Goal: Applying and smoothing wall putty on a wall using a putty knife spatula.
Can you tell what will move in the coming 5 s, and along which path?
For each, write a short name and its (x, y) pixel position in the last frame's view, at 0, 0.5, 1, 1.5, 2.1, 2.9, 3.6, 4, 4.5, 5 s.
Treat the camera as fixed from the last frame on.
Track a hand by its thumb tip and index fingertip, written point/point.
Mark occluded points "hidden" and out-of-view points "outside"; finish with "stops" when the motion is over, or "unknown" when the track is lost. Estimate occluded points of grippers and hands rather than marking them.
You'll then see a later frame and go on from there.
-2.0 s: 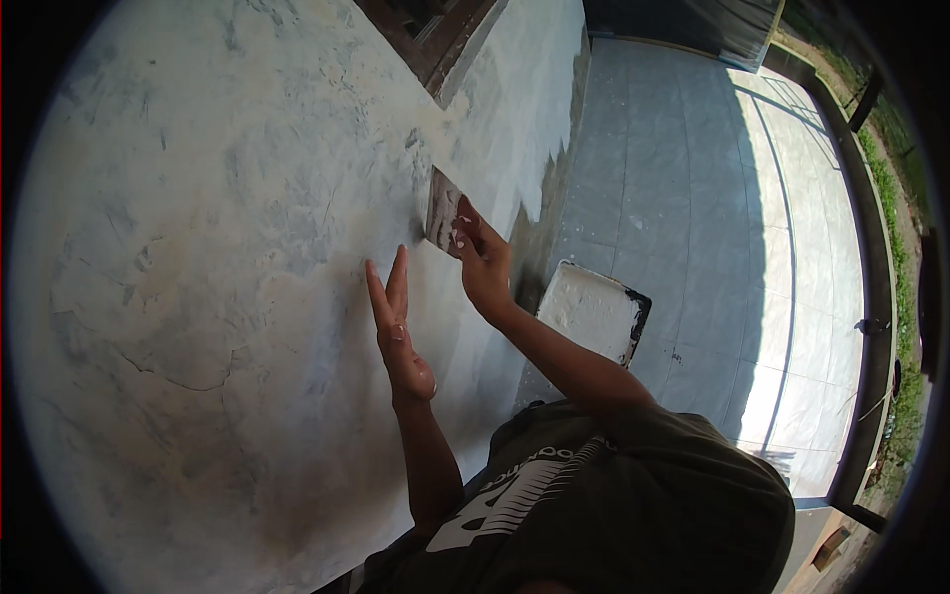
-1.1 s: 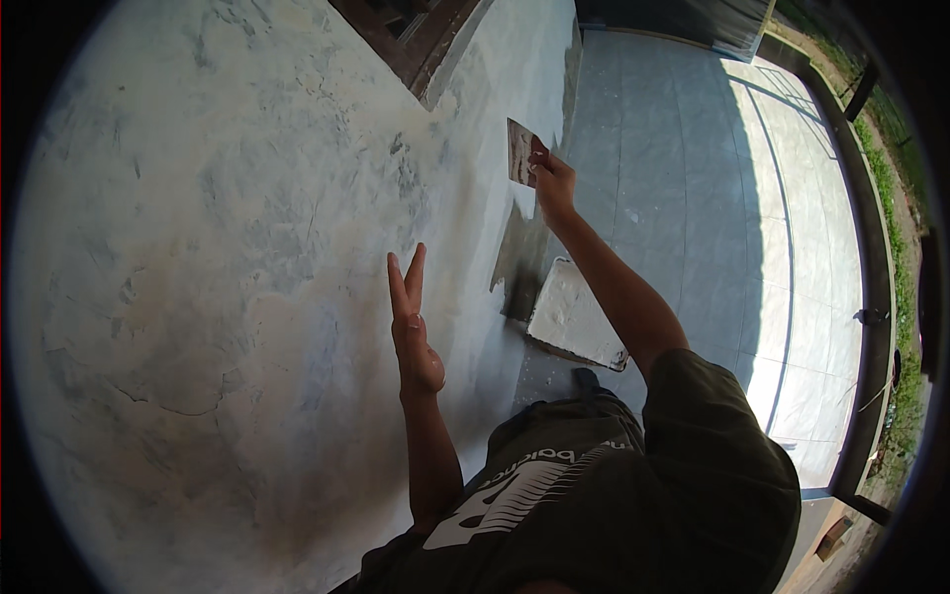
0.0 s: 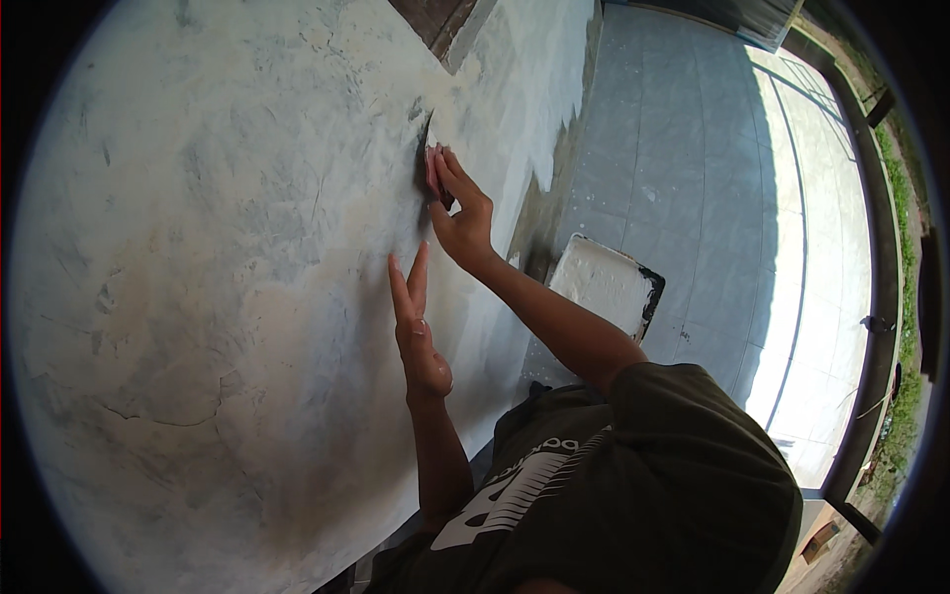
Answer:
wide putty knife with red handle: (433, 153) (427, 268) (570, 267) (630, 280) (667, 272) (623, 307) (604, 320) (603, 324) (595, 313) (591, 309)
left hand: (414, 318)/(390, 253) (406, 372)/(368, 273) (493, 333)/(455, 261) (574, 372)/(530, 320) (617, 350)/(580, 325) (590, 357)/(571, 355) (594, 351)/(578, 350) (598, 350)/(580, 349) (586, 347)/(571, 345) (590, 342)/(571, 340)
right hand: (441, 200)/(438, 152) (451, 294)/(437, 255) (582, 288)/(576, 266) (641, 291)/(635, 278) (676, 274)/(670, 266) (630, 304)/(624, 297) (612, 316)/(607, 309) (609, 322)/(604, 316) (600, 309)/(596, 302) (596, 310)/(592, 304)

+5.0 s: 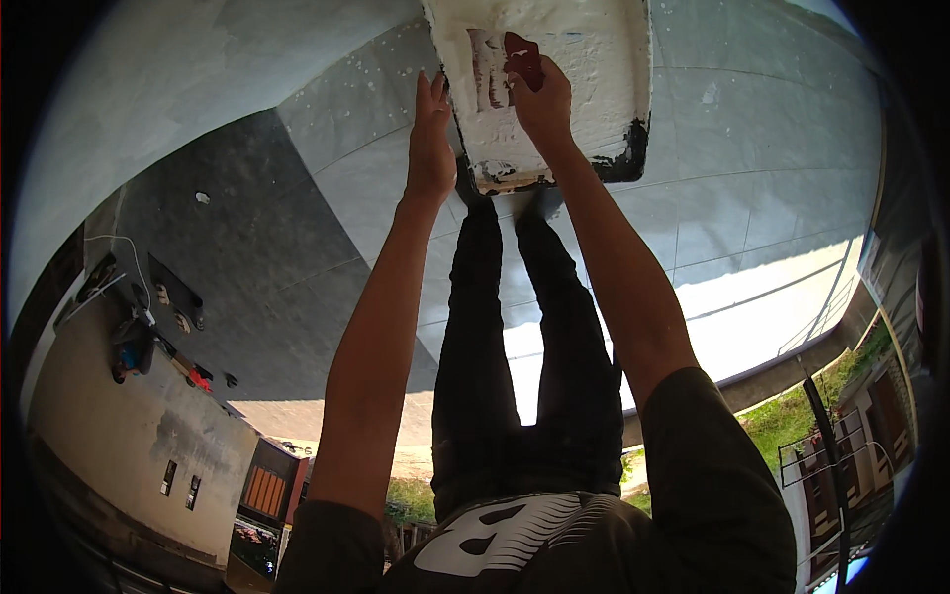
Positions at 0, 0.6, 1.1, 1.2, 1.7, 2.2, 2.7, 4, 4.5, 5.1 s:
wide putty knife with red handle: (503, 67) (522, 62) (581, 70) (596, 61) (672, 76) (736, 74) (811, 136) (798, 87) (781, 67) hidden
left hand: (441, 108)/(422, 74) (434, 124)/(416, 93) (400, 158)/(374, 93) (388, 165)/(360, 88) (276, 172)/(250, 33) unknown
right hand: (509, 76)/(514, 63) (531, 76)/(540, 63) (591, 86)/(605, 78) (607, 80)/(620, 73) (682, 103)/(695, 75) (748, 120)/(757, 87) (813, 187)/(820, 148) (816, 130)/(810, 74) (800, 109)/(794, 59) unknown

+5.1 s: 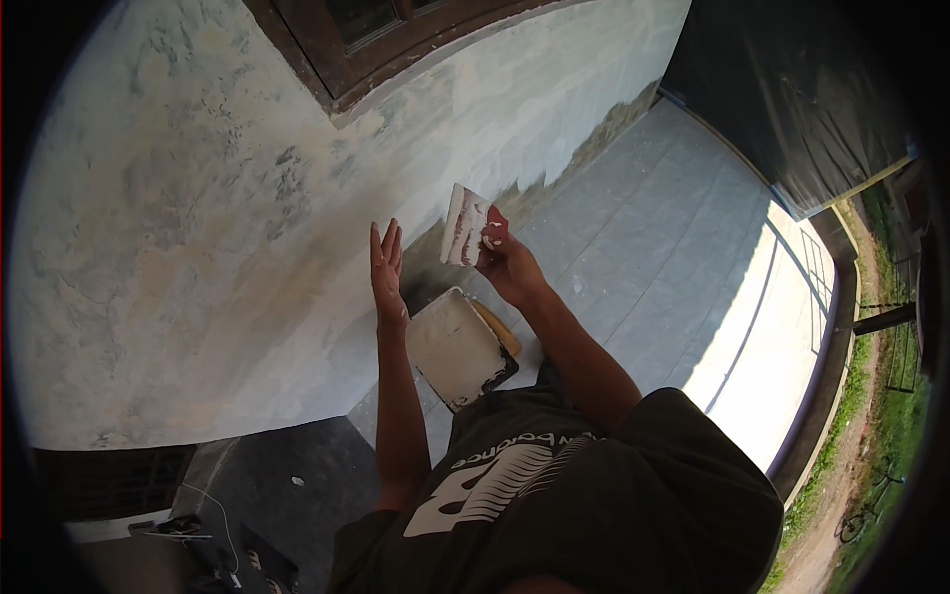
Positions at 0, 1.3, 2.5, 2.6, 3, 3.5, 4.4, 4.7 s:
wide putty knife with red handle: (472, 227) (525, 72) (457, 98) (439, 129) (470, 82) (512, 91) (427, 109) (476, 133)
left hand: (375, 256)/(373, 220) (430, 139)/(410, 115) (429, 151)/(400, 130) stops
right hand: (485, 238)/(477, 222) (516, 94)/(523, 78) (454, 125)/(462, 94) (454, 151)/(456, 125) (469, 115)/(478, 86) (506, 109)/(512, 94) (443, 136)/(442, 109) (485, 154)/(483, 128)

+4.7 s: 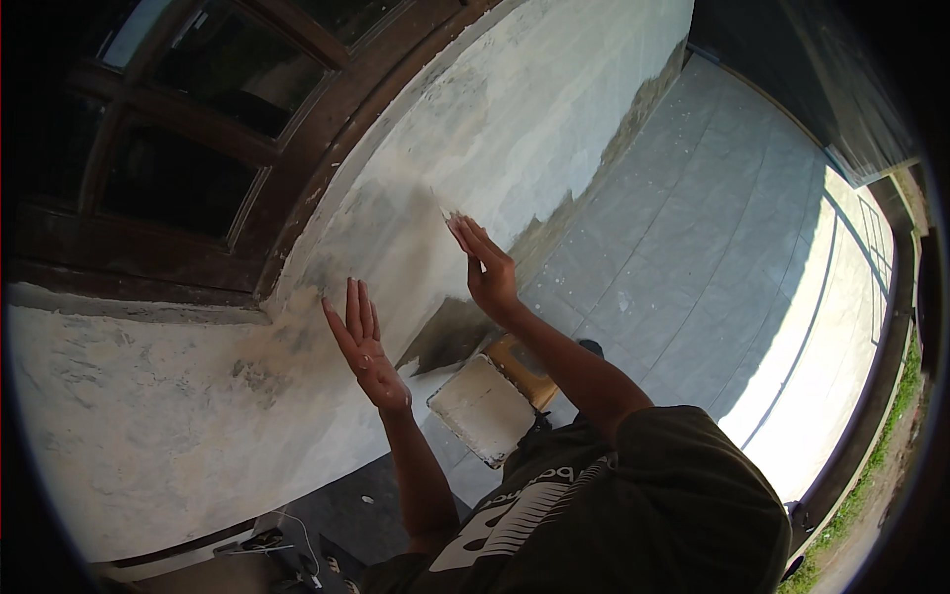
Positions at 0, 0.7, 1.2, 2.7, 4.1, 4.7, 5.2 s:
wide putty knife with red handle: (453, 226) (445, 238) (401, 292) (447, 245) (434, 243) (375, 277) (361, 265)
right hand: (471, 248)/(458, 221) (455, 254)/(453, 233) (423, 304)/(410, 276) (462, 269)/(455, 243) (445, 269)/(442, 244) (407, 294)/(398, 268) (393, 293)/(381, 263)

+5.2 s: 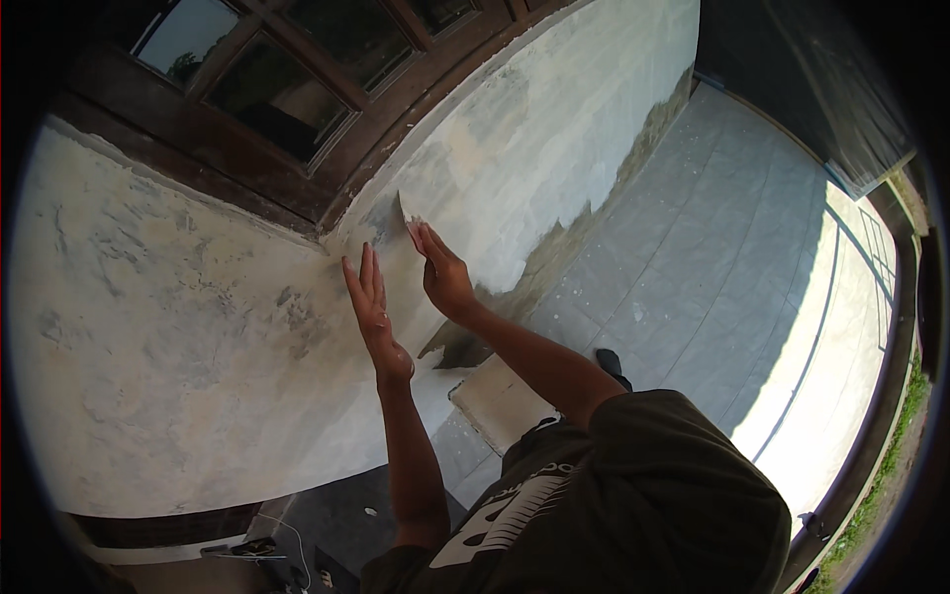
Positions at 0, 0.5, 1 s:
wide putty knife with red handle: (410, 224) (490, 199) (480, 146)
left hand: (381, 307)/(345, 252) (397, 325)/(366, 267) (390, 311)/(359, 263)
right hand: (436, 254)/(429, 222) (495, 222)/(498, 201) (485, 170)/(488, 150)

